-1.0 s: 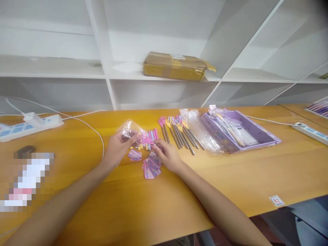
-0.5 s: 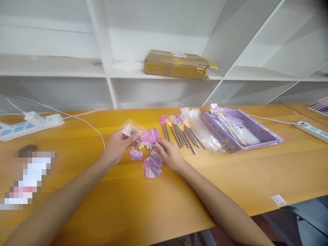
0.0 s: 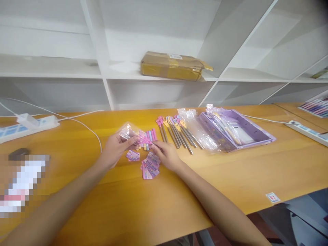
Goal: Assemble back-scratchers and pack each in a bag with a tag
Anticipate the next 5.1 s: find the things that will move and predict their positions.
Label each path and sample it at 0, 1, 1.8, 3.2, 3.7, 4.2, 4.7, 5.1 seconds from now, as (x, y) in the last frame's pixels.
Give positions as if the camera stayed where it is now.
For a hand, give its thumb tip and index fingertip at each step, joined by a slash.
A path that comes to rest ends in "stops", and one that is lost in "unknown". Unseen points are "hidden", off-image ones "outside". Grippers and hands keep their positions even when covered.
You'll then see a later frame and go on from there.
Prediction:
pink back-scratcher: (149, 143) (146, 143) (134, 136) (134, 140) (127, 134) (132, 132) (136, 136) (136, 137)
clear plastic bag: (128, 133) (129, 133) (103, 125) (128, 133) (124, 131) (130, 132) stops
left hand: (138, 138)/(137, 136) (139, 140)/(138, 138) (134, 137)/(133, 137) (146, 151)/(147, 149) (144, 148)/(144, 148) (142, 143)/(140, 140) (149, 158)/(146, 143) (150, 157)/(147, 143)
right hand: (152, 146)/(150, 150) (158, 144)/(153, 139) (157, 142)/(153, 139) (148, 160)/(150, 153) (157, 151)/(152, 147) (148, 162)/(147, 163) (151, 149)/(153, 151) (150, 150)/(150, 153)

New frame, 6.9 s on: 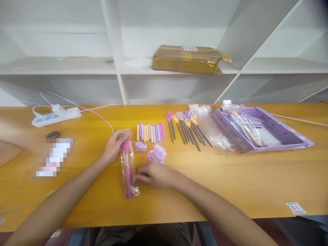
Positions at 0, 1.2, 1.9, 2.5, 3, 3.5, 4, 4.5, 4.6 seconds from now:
pink back-scratcher: (127, 169) (125, 186) (130, 191) stops
clear plastic bag: (128, 167) (125, 184) (131, 186) stops
pink paper tag: hidden (137, 146) (149, 139) (146, 141) (144, 145) (144, 146) (142, 150) (141, 153) (140, 154)
left hand: (128, 135)/(127, 134) (135, 145)/(133, 146) (142, 157)/(143, 147) (141, 158)/(143, 141) stops
right hand: (136, 176)/(140, 180) (143, 157)/(139, 156) (149, 143)/(150, 135) (151, 141)/(151, 141) (149, 144)/(148, 143) (149, 146)/(146, 142) (150, 149)/(145, 145) (149, 149)/(144, 148) (149, 149)/(144, 149)

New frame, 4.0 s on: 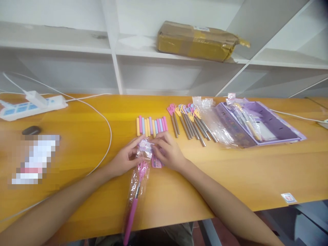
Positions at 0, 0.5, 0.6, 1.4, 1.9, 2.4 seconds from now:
pink back-scratcher: (136, 198) (137, 197) (137, 197) (137, 195) (136, 193) (137, 189)
left hand: (145, 159)/(145, 136) (144, 159)/(144, 135) (144, 158)/(144, 136) (145, 156)/(143, 133) (144, 152)/(144, 148) (141, 147)/(140, 149)
right hand: (154, 147)/(149, 143) (154, 148)/(148, 146) (154, 148)/(148, 147) (152, 147)/(150, 146) (146, 156)/(148, 154) (152, 146)/(150, 139)

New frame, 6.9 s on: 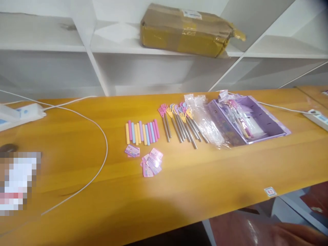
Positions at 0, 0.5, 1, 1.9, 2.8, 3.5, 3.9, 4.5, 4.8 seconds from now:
yellow handle grip: (128, 133) (128, 133) (126, 136) (122, 133) (132, 146) (135, 149) (135, 151) (135, 154) (135, 155)
yellow claw on telescopic metal rod: (175, 124) (175, 124) (175, 124) (172, 127) (187, 135) (173, 145) (173, 146) (173, 150) (174, 152)

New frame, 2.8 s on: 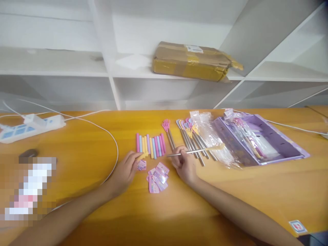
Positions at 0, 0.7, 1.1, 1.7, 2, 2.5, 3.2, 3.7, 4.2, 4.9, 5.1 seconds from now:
yellow handle grip: (140, 158) (143, 161) (143, 164) (143, 167) (142, 168) (131, 154) (126, 142) (128, 145) (126, 143) (127, 149) (126, 149)
yellow claw on telescopic metal rod: (195, 151) (181, 160) (181, 161) (181, 165) (183, 168) (169, 144) (163, 143) (163, 145) stops
left hand: (138, 161)/(145, 154) (141, 163)/(145, 160) (141, 166)/(146, 162) (143, 168)/(147, 165) (143, 171)/(146, 169) (134, 152)/(135, 154) (123, 140)/(124, 142) (123, 141)/(124, 146) (121, 140)/(123, 143) (126, 148)/(125, 146) (127, 148)/(124, 146)
right hand: (182, 149)/(178, 155) (173, 152)/(165, 158) (171, 154)/(165, 160) (171, 157)/(164, 165) (171, 159)/(165, 168) (197, 140)/(187, 134) (177, 143)/(179, 139) (177, 144)/(180, 145) stops

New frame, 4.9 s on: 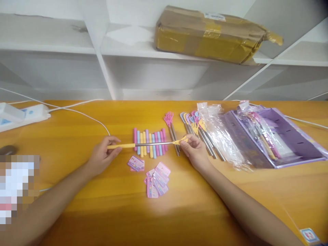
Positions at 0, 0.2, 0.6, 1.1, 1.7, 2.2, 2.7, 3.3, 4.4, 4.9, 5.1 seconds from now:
yellow handle grip: (121, 146) (121, 146) (120, 147) (125, 153) (128, 158) (129, 158) (118, 135) (113, 137) (95, 131) (3, 82) (1, 86)
yellow claw on telescopic metal rod: (162, 143) (162, 143) (161, 146) (161, 152) (159, 157) (159, 158) (164, 131) (152, 130) (153, 127) (153, 88) (165, 88)
left hand: (120, 147)/(118, 143) (120, 147)/(117, 144) (120, 148)/(117, 145) (125, 153)/(122, 151) (128, 157)/(126, 156) (130, 158)/(128, 157) (116, 144)/(114, 136) (126, 141)/(124, 142) (131, 134)/(136, 128) (49, 86)/(54, 84) (33, 89)/(44, 85)
right hand: (180, 141)/(183, 143) (181, 141)/(183, 143) (179, 145)/(182, 148) (174, 150)/(180, 153) (168, 157)/(176, 159) (171, 155)/(177, 158) (182, 125)/(181, 125) (181, 127)/(174, 132) (168, 125)/(165, 130) (226, 83)/(226, 94) (249, 77)/(255, 90)

